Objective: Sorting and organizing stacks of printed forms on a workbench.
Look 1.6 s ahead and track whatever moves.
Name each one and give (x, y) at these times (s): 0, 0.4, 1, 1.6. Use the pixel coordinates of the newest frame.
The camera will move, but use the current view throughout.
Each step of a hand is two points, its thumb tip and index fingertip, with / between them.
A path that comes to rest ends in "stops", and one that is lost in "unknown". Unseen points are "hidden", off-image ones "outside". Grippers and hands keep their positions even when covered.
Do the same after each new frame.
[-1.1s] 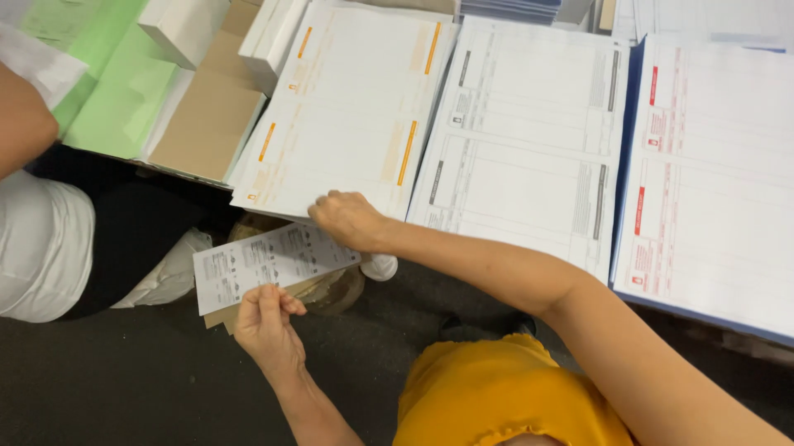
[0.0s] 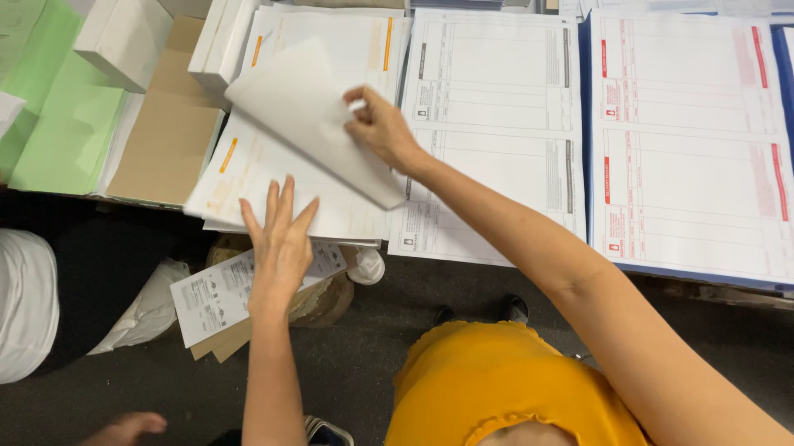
white form with orange print: (320, 118) (366, 103) (518, 134) (513, 138)
white form with orange print: (295, 142) (295, 142) (304, 125) (349, 132)
white form with gray print: (493, 134) (493, 134) (493, 134) (519, 159)
left hand: (293, 228)/(315, 194) (304, 249)/(309, 231) (250, 201)/(237, 180) (403, 227)/(429, 223)
right hand: (346, 123)/(345, 102) (396, 201)/(369, 201) (497, 262)/(494, 249) (597, 168)/(607, 133)

